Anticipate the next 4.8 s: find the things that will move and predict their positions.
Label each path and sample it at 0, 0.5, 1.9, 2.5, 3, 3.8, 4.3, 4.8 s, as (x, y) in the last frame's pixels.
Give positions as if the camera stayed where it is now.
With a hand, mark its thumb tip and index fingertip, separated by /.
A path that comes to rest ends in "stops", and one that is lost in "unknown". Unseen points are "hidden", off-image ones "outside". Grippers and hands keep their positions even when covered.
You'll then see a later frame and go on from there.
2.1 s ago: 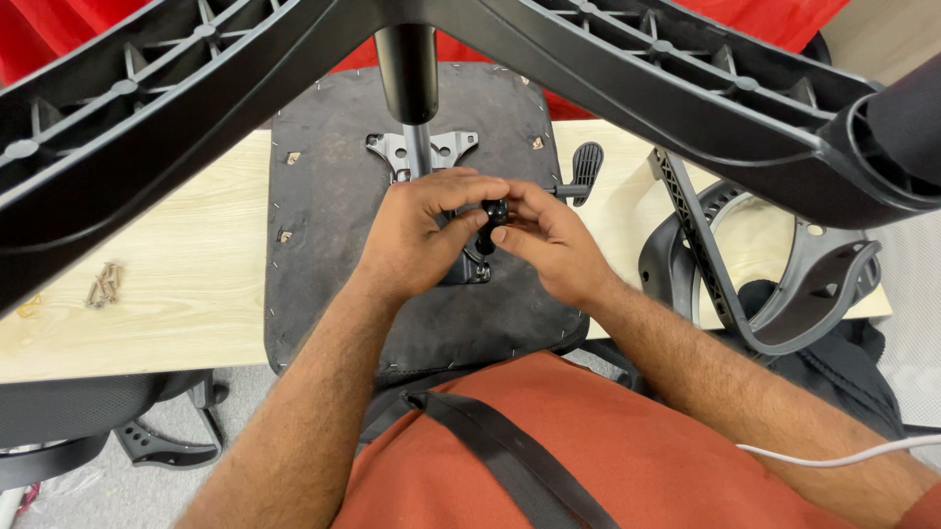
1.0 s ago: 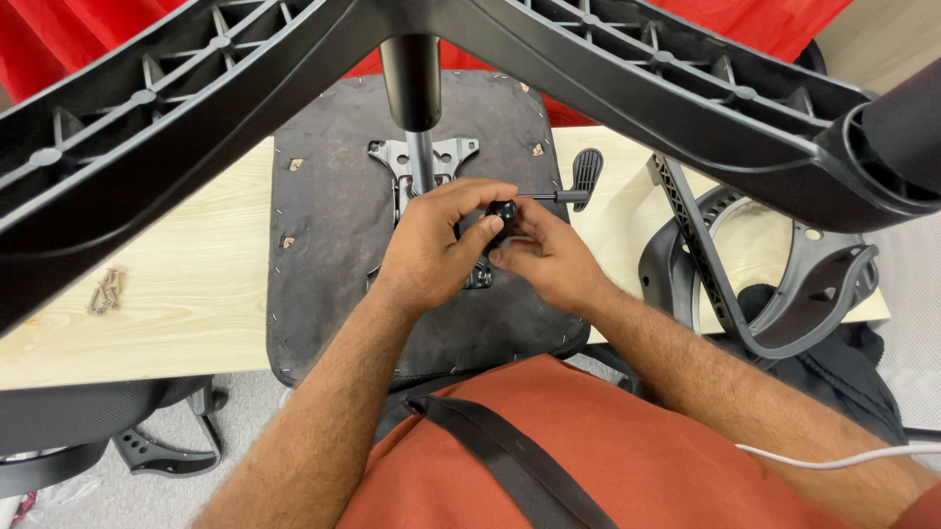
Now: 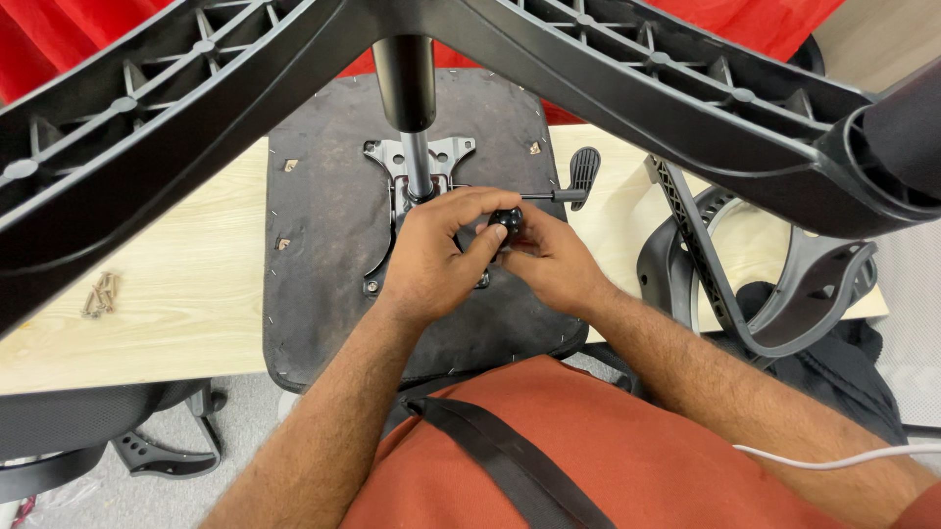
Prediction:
left hand: (501, 233)/(516, 198) (514, 244)/(497, 205) (514, 250)/(528, 192) (533, 263)/(492, 224) (507, 247)/(521, 200) (494, 249)/(506, 194) (520, 251)/(497, 215) (514, 239)/(527, 197)
right hand: (495, 252)/(485, 218) (487, 263)/(492, 229) (502, 256)/(495, 235) (499, 271)/(496, 236) (493, 258)/(483, 228) (497, 251)/(488, 221) (496, 255)/(498, 223) (506, 245)/(495, 226)

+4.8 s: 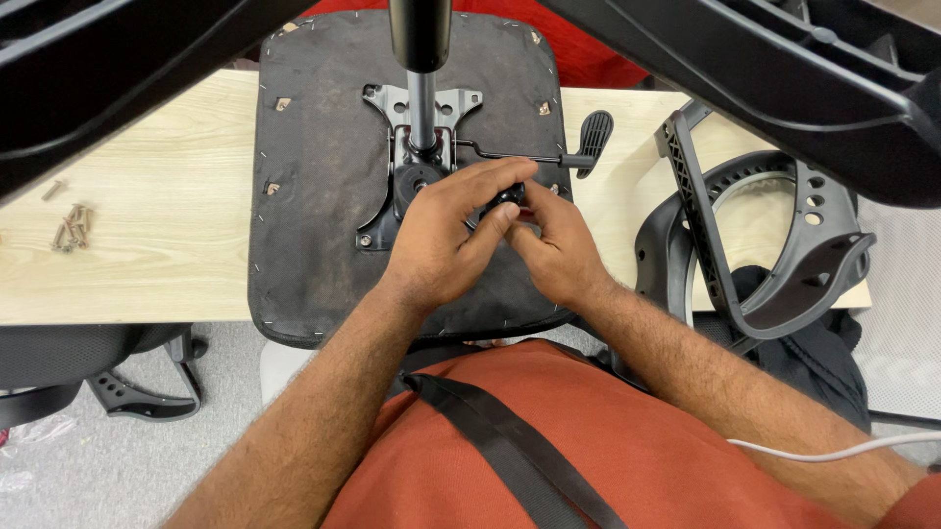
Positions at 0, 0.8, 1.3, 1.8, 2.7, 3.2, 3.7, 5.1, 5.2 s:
left hand: (516, 209)/(533, 164) (515, 217)/(523, 148) (524, 204)/(489, 167) (508, 190)/(524, 149) (511, 219)/(529, 145) (515, 212)/(505, 182) (531, 229)/(514, 160) (496, 231)/(503, 191) (496, 233)/(500, 199)
right hand: (504, 216)/(493, 195) (506, 213)/(499, 189) (487, 229)/(501, 177) (500, 214)/(501, 177) (498, 221)/(490, 191) (481, 246)/(502, 188) (506, 233)/(497, 203) (520, 210)/(494, 170) (520, 213)/(492, 170)

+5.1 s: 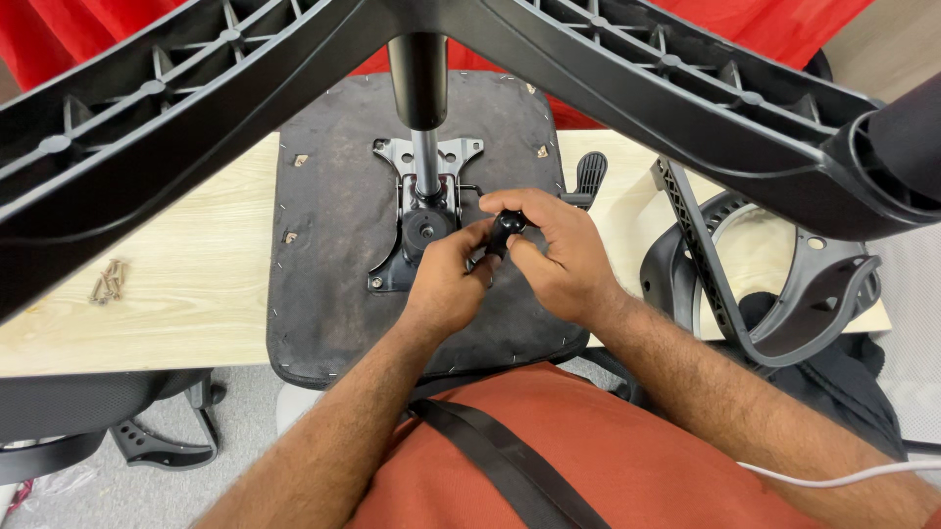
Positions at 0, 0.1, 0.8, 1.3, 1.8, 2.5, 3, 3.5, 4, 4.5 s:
left hand: (497, 260)/(503, 221) (498, 262)/(501, 230) (504, 262)/(496, 203) (501, 260)/(493, 239) (496, 260)/(498, 220) (505, 259)/(504, 227) (501, 253)/(502, 226) (500, 252)/(504, 221) (505, 257)/(507, 210) (501, 255)/(492, 237)
right hand: (516, 240)/(490, 205) (516, 242)/(487, 204) (512, 243)/(496, 200) (483, 258)/(498, 199) (520, 243)/(492, 197) (511, 241)/(486, 215) (488, 239)/(494, 198) (498, 241)/(499, 187) (508, 237)/(502, 193) (486, 249)/(503, 185)

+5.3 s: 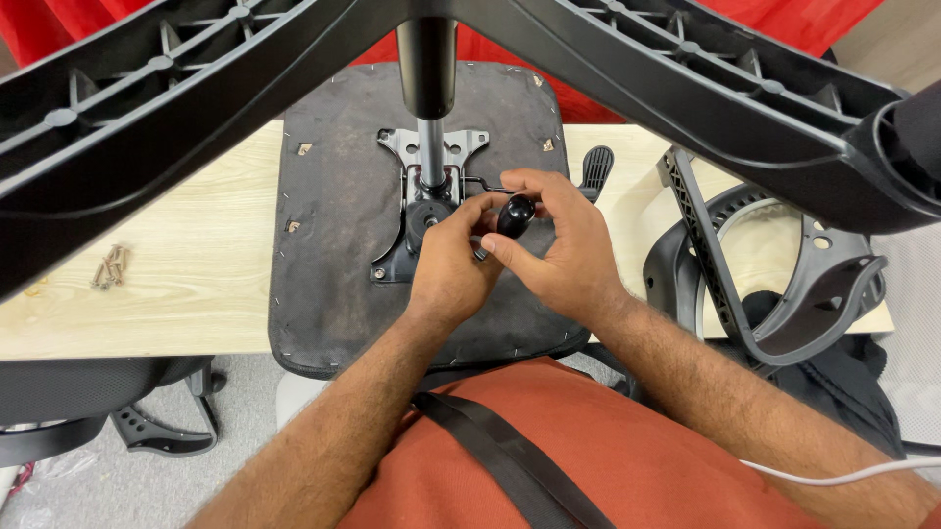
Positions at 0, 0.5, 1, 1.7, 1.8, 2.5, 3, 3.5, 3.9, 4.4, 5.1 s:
left hand: (506, 247)/(510, 202) (500, 227)/(522, 160) (529, 235)/(528, 190) (523, 241)/(541, 186) (524, 237)/(538, 188) (524, 234)/(528, 164) (529, 246)/(524, 199) (531, 243)/(524, 169) (522, 232)/(533, 181) (532, 239)/(525, 197) (526, 239)/(546, 177)
right hand: (494, 241)/(508, 182) (516, 233)/(504, 193) (502, 252)/(508, 220) (506, 247)/(496, 233) (508, 251)/(498, 232) (506, 246)/(499, 228) (505, 256)/(509, 211) (507, 244)/(508, 192) (504, 244)/(512, 198) (501, 258)/(502, 221) (509, 246)/(501, 232)

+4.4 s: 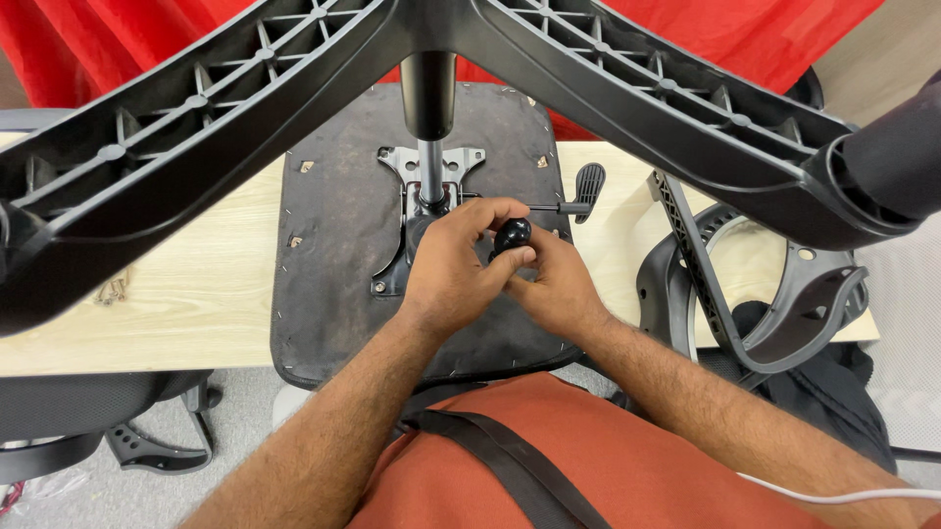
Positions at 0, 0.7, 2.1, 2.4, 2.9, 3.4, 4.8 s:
left hand: (528, 256)/(521, 216) (521, 256)/(541, 197) (531, 256)/(519, 199) (532, 258)/(514, 187) (528, 258)/(504, 221) (515, 259)/(519, 191) (532, 264)/(511, 201)

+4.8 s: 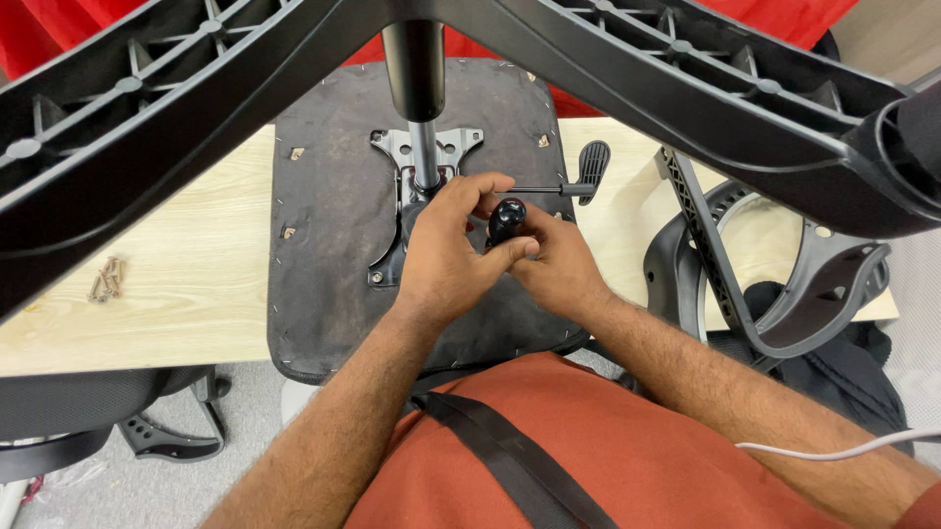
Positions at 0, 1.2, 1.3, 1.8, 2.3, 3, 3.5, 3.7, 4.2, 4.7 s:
black-handled screwdriver: (504, 222) (507, 213) (505, 215) (507, 211) (511, 213) (569, 216) (558, 225) (549, 222) (536, 219) (538, 218)
left hand: (531, 248)/(508, 184) (516, 239)/(516, 181) (520, 239)/(512, 195) (516, 239)/(517, 173) (535, 250)/(508, 180) (483, 268)/(502, 220) (489, 261)/(488, 240) (488, 265)/(489, 245) (491, 270)/(490, 245) (494, 270)/(490, 246)
right hand: (503, 254)/(496, 221) (496, 245)/(487, 218) (496, 250)/(493, 209) (500, 245)/(488, 219) (507, 247)/(500, 215) (552, 233)/(551, 210) (542, 242)/(543, 220) (533, 238)/(535, 217) (523, 237)/(522, 214) (525, 234)/(525, 212)

